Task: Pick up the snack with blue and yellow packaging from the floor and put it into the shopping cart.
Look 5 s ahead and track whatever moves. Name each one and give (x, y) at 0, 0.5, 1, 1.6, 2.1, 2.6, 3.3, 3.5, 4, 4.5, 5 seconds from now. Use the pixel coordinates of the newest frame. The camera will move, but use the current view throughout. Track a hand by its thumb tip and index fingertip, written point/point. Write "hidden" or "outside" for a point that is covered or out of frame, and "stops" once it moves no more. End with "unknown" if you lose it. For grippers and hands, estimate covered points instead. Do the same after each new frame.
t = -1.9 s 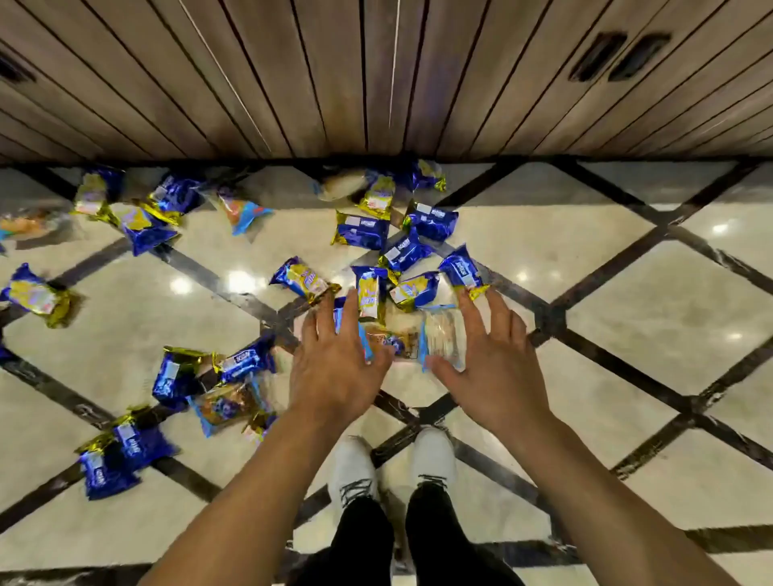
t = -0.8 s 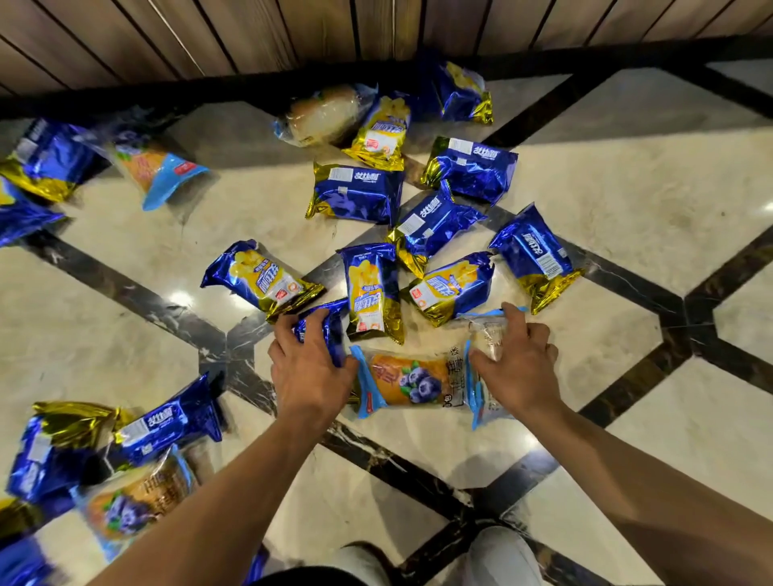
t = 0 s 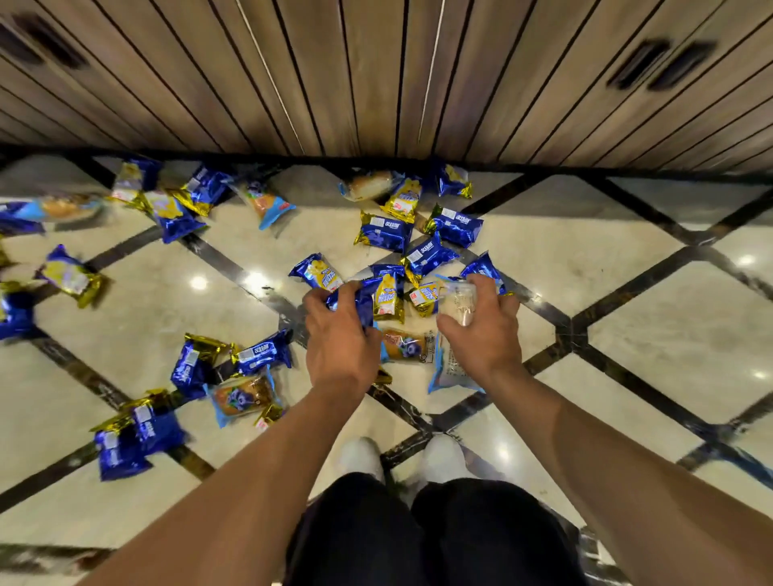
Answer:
blue and yellow snack packet: (360, 314) hidden hidden hidden hidden hidden hidden outside outside outside outside
pale bread in clear blue-edged wrapper: (457, 332) hidden hidden hidden hidden hidden hidden outside outside outside outside

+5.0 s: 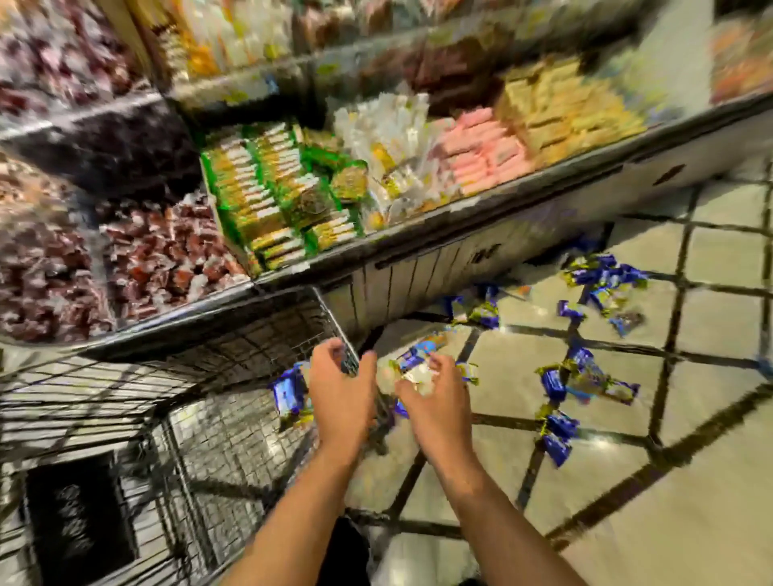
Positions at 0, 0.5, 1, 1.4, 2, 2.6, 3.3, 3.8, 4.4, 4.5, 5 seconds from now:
blue and yellow snack packet: hidden hidden hidden hidden (621, 293) (621, 293) (621, 293) (621, 293) (626, 282) (630, 277) (746, 217)
blue and yellow snack packet: (636, 277) (636, 277) (636, 277) (636, 277) (636, 277) (636, 277) (636, 277) (632, 276) (632, 277) (637, 271) (757, 204)
left hand: (383, 359)/(359, 345) outside outside outside outside outside (692, 260)/(672, 249) (640, 290)/(622, 275) (639, 279)/(622, 280) (643, 272)/(628, 276) (759, 200)/(740, 218)
right hand: (412, 381)/(439, 358) outside outside outside outside outside (706, 249)/(692, 237) (639, 280)/(629, 265) (637, 279)/(629, 267) (642, 275)/(635, 263) (769, 205)/(752, 191)

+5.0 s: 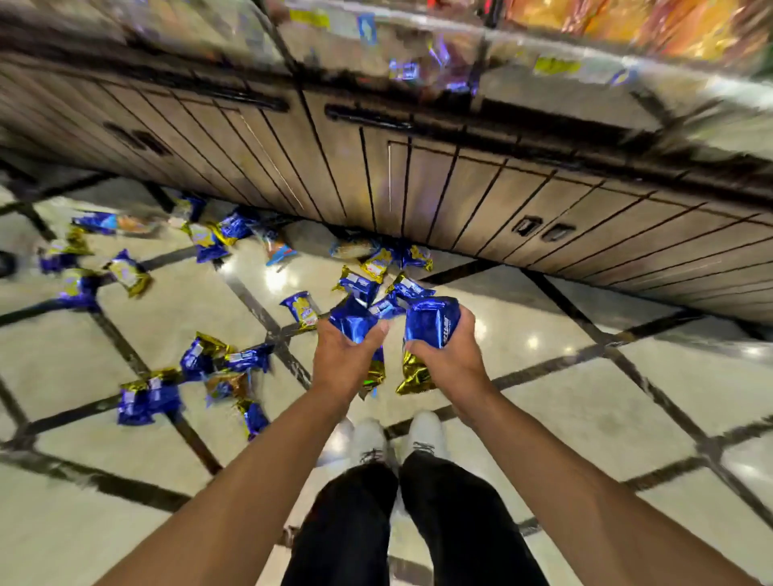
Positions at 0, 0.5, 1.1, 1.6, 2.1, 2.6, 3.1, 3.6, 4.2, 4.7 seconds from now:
blue and yellow snack packet: (355, 331) outside outside outside outside outside outside outside outside outside
blue and yellow snack packet: (429, 336) (20, 538) hidden outside outside outside outside outside outside outside
left hand: (381, 320)/(345, 325) outside unknown
right hand: (407, 346)/(441, 306) outside/(15, 421) unknown

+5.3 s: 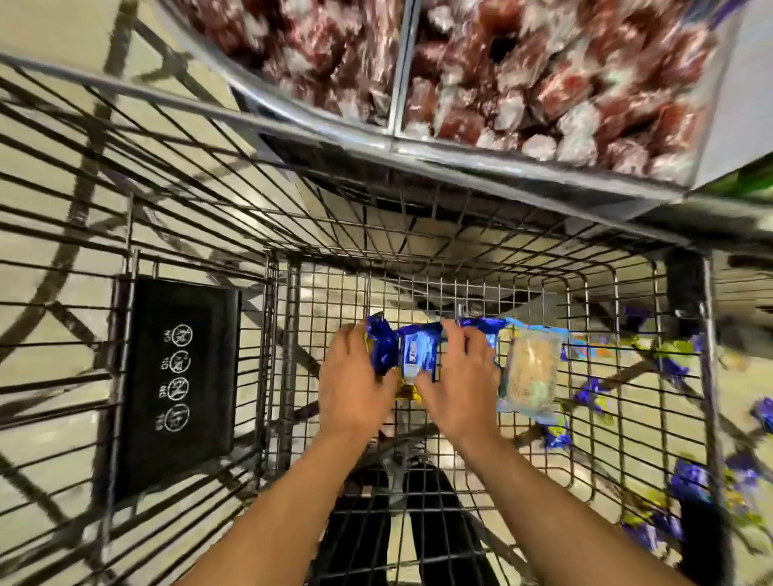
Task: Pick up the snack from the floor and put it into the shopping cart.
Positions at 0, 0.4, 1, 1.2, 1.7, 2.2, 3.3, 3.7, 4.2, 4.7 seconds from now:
left hand: (394, 369)/(361, 321) (488, 429)/(525, 324) outside outside outside outside outside outside outside outside
right hand: (419, 372)/(449, 322) (575, 455)/(615, 349) outside unknown

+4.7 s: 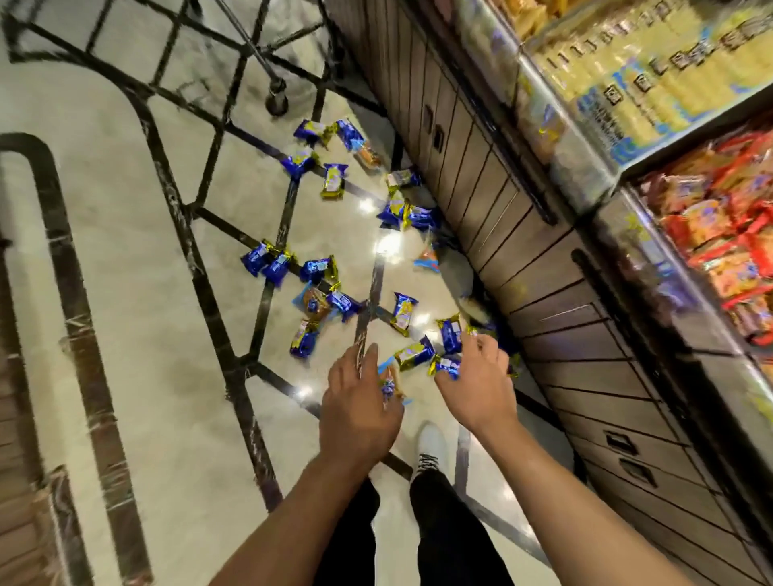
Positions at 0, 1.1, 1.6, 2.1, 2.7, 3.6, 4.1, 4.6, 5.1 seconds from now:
blueberry bread in clear blue-edged wrapper: (389, 382) (387, 380) (390, 382) (367, 372) (211, 404) outside outside outside outside
blue and yellow snack packet: (414, 354) (410, 355) (421, 346) (410, 340) (270, 355) outside outside outside outside
left hand: (393, 392)/(369, 338) (393, 381)/(368, 372) (398, 383)/(373, 367) (375, 374)/(347, 360) (206, 407)/(154, 384) outside outside outside outside
right hand: (441, 370)/(461, 336) (405, 352)/(420, 350) (405, 347)/(426, 341) (393, 348)/(419, 326) (223, 388)/(269, 317) outside outside outside outside

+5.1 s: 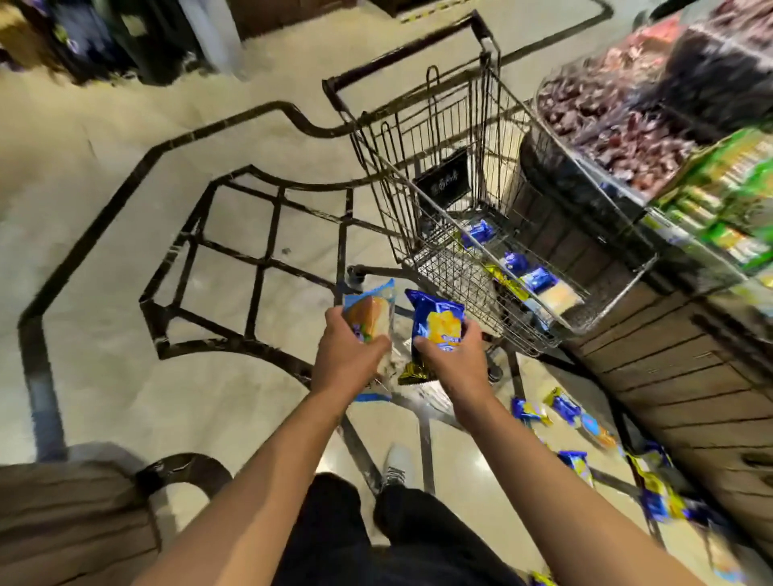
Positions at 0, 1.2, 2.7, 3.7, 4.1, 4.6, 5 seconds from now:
blueberry bread in clear blue-edged wrapper: (371, 331) (505, 185) (497, 248) (497, 248) hidden hidden hidden
blue and yellow snack packet: (436, 331) (545, 194) (525, 267) (525, 267) hidden hidden hidden
left hand: (386, 333)/(349, 306) (522, 170)/(513, 151) (542, 221)/(559, 202) outside outside outside unknown
right hand: (413, 339)/(446, 320) (532, 193)/(566, 200) (558, 228)/(584, 235) outside outside unknown

